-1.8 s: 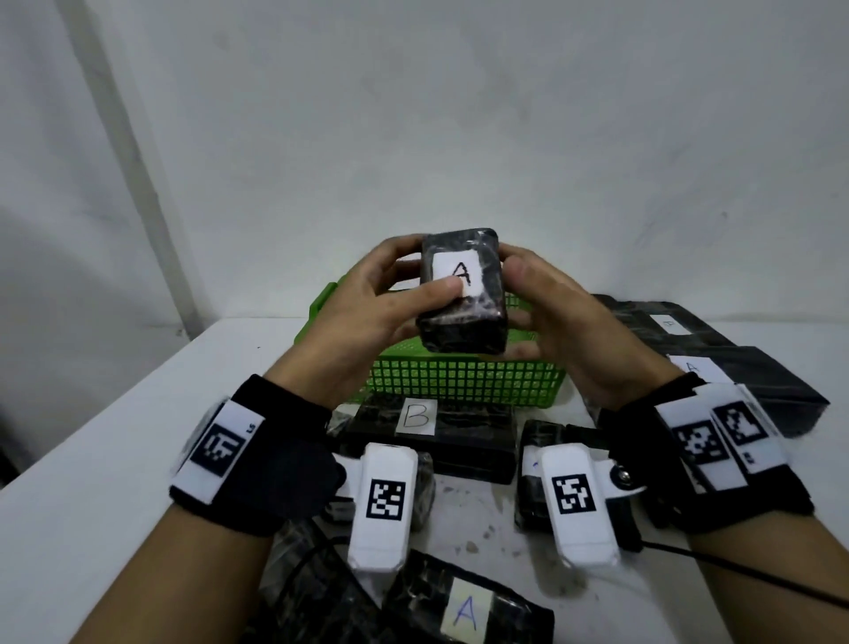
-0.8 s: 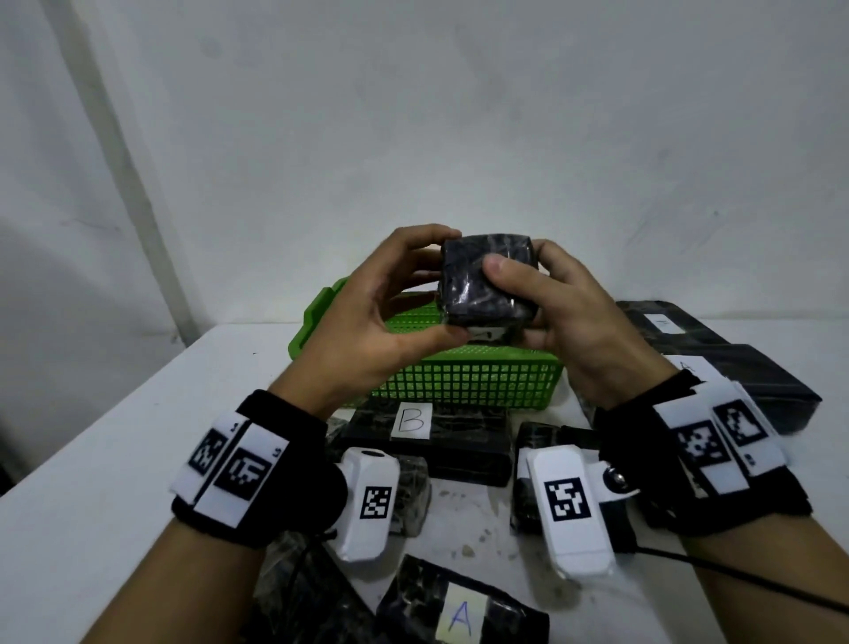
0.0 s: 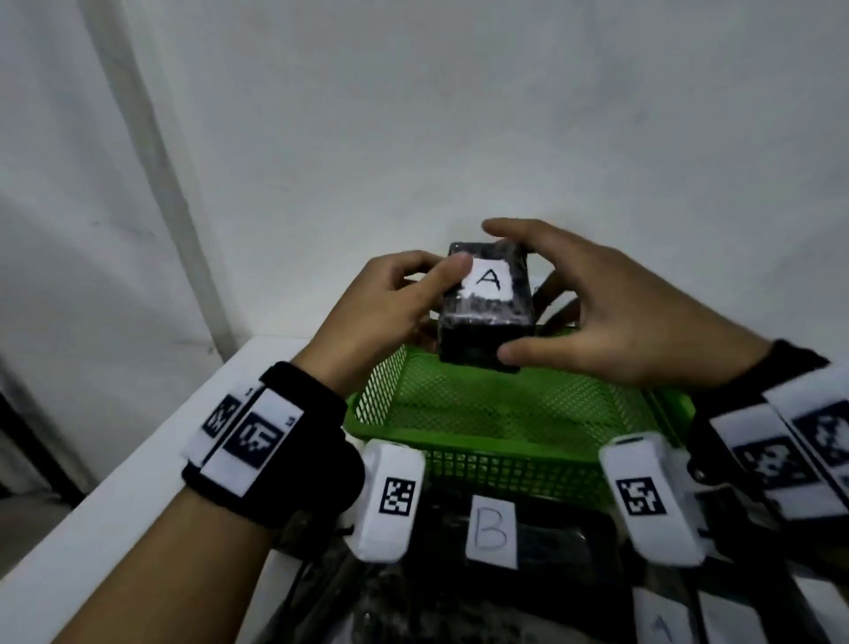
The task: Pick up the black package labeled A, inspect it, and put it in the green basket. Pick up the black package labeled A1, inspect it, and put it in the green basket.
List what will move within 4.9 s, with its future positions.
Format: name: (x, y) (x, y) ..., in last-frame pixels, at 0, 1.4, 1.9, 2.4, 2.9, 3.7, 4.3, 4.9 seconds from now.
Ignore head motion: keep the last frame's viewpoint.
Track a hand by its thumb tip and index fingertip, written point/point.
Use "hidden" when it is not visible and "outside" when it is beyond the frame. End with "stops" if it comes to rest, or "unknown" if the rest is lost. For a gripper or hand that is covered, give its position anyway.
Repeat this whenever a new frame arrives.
small black box package labeled A: (486, 304) (418, 354) (418, 354) (418, 354) (418, 354) (418, 354) hidden hidden
rounded black package with barcode and A label: (464, 624) (464, 624) (451, 611) (465, 486) (586, 349) (616, 383) (602, 344) (636, 353)
left hand: (462, 252)/(469, 279) (365, 247)/(383, 248) (343, 437)/(350, 475) (434, 597)/(405, 500) (595, 427)/(571, 352) (648, 450)/(625, 413) (592, 401)/(606, 397) (645, 442)/(621, 360)
right hand: (495, 360)/(480, 226) (421, 277)/(414, 250) outside/(402, 583) (453, 574)/(455, 500) (613, 396)/(594, 334) (678, 456)/(663, 366) (663, 398)/(685, 359) (683, 409)/(676, 367)

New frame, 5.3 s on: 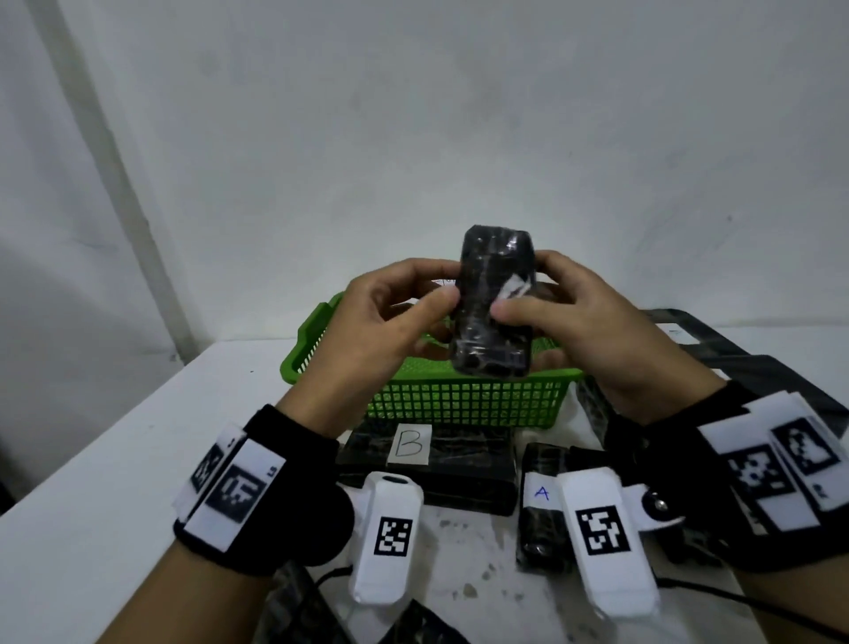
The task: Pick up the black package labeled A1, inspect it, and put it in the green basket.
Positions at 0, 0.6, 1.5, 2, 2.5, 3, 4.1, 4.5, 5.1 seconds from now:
rounded black package with barcode and A label: (494, 300) (480, 291) (468, 291) (481, 296) (499, 297) (477, 300) (488, 296) (511, 289) (487, 270)
left hand: (458, 295)/(468, 270) (465, 300)/(456, 276) (462, 303)/(446, 307) (463, 305)/(444, 259) (463, 322)/(473, 268) (464, 286)/(473, 274) (427, 281)/(428, 276) (437, 263)/(473, 281) (440, 280)/(455, 279)
right hand: (488, 306)/(489, 263) (507, 269)/(494, 265) (490, 279)/(477, 278) (480, 310)/(482, 282) (512, 283)/(498, 285) (493, 274)/(491, 250) (490, 316)/(476, 271) (485, 296)/(505, 263) (536, 268)/(520, 242)

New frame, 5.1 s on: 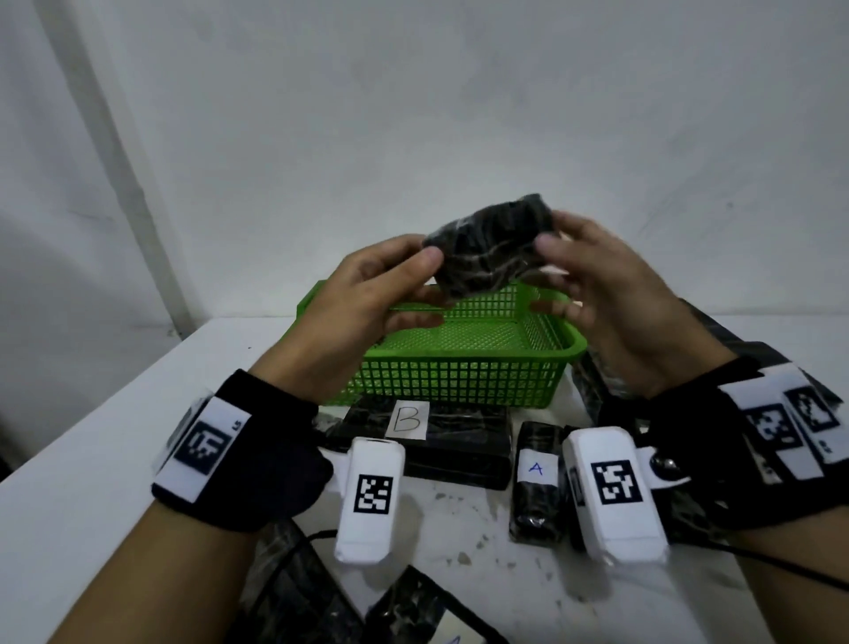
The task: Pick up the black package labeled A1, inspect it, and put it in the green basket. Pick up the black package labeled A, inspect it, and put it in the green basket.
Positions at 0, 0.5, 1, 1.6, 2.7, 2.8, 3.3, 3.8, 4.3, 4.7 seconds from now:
rounded black package with barcode and A label: (490, 247) (493, 249) (468, 264) (442, 267) (393, 312) (396, 315) (398, 323) stops
long flat black package with red A label: (299, 591) (299, 591) (299, 591) (299, 591) (299, 591) (299, 591) (299, 591) (299, 591) (299, 591) outside
left hand: (443, 255)/(458, 255) (439, 261)/(432, 249) (419, 270)/(435, 271) (406, 285)/(420, 315) (325, 241)/(332, 246) (335, 242)/(341, 249) (320, 199)/(338, 211) (382, 314)/(379, 343) (262, 372)/(268, 409) (227, 463)/(223, 506)
right hand: (540, 245)/(524, 220) (501, 261)/(505, 234) (490, 258)/(496, 258) (456, 290)/(487, 216) (399, 343)/(408, 313) (402, 349)/(411, 318) (387, 281)/(396, 280) (412, 404)/(419, 393) outside/(283, 538) outside/(283, 494)

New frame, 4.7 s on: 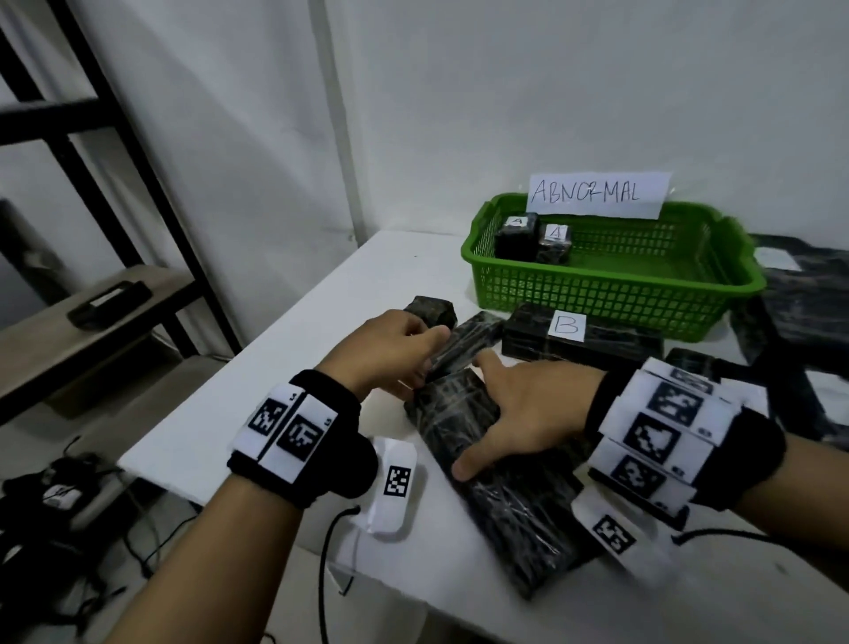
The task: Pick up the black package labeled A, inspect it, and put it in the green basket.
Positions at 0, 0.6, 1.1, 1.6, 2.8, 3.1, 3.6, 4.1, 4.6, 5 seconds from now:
long flat black package with red A label: (501, 478) (503, 375) (578, 208) (666, 162) (689, 176) (713, 170) (713, 161) (689, 177) (715, 175) (733, 187)
left hand: (445, 326)/(437, 354) (471, 260)/(469, 306) (505, 227)/(502, 180) (605, 170)/(589, 145) (617, 155)/(605, 161) (647, 156)/(619, 162) (633, 130)/(620, 160) (628, 174)/(601, 145) (663, 154)/(622, 150) (678, 172)/(620, 183)
right hand: (448, 473)/(471, 358) (446, 346)/(469, 292) (609, 218)/(686, 169) (712, 173)/(756, 139) (763, 130)/(774, 140) (777, 149)/(806, 146) (795, 137)/(821, 123) (730, 183)/(804, 136) (757, 161)/(813, 152) (784, 171)/(831, 163)

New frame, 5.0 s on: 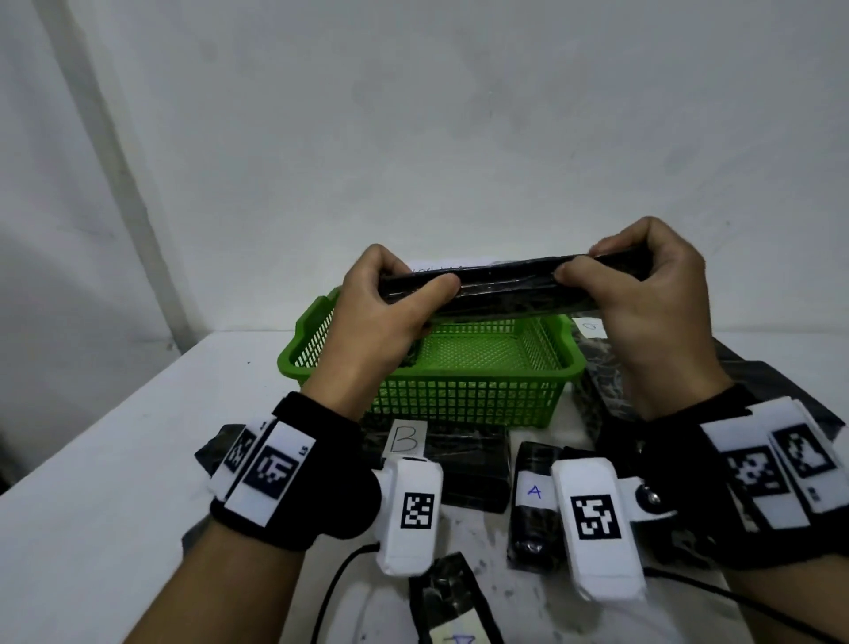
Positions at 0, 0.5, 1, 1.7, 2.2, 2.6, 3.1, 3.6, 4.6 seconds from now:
long flat black package with red A label: (513, 284) (500, 289) (511, 274) (492, 307) (486, 293) (480, 234) (525, 264) (518, 305) (542, 276)
left hand: (458, 270)/(411, 282) (434, 279)/(393, 215) (409, 234)/(425, 232) (451, 228)/(484, 243) (448, 235)/(479, 272) (499, 303)/(478, 245) (489, 343)/(502, 268) (463, 286)/(487, 254) (501, 358)/(509, 275)
right hand: (558, 264)/(594, 255) (535, 281)/(581, 225) (553, 276)/(580, 217) (491, 277)/(496, 232) (485, 332)/(478, 245) (525, 247)/(540, 191) (492, 306)/(534, 232) (531, 317)/(497, 219) (532, 268)/(561, 211)

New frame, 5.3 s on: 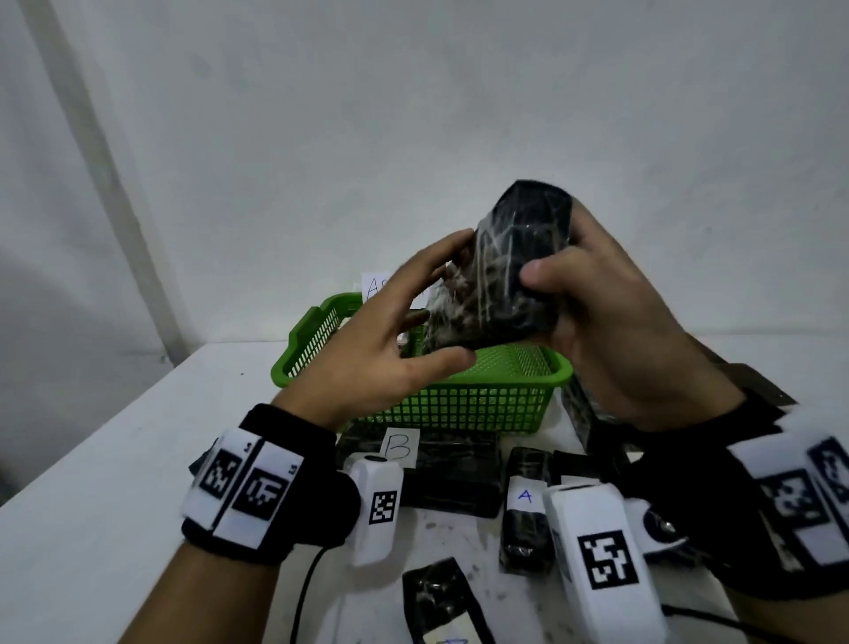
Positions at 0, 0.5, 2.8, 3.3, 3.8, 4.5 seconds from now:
long flat black package with red A label: (504, 270) (444, 262) (425, 345) (410, 359) (419, 340) (440, 336)
left hand: (473, 352)/(467, 236) (459, 324)/(429, 220) (400, 327)/(394, 340) unknown
right hand: (524, 277)/(500, 231) (472, 297)/(482, 201) (442, 349)/(449, 331) (416, 366)/(433, 350) (424, 341)/(432, 338) (443, 323)/(461, 336)

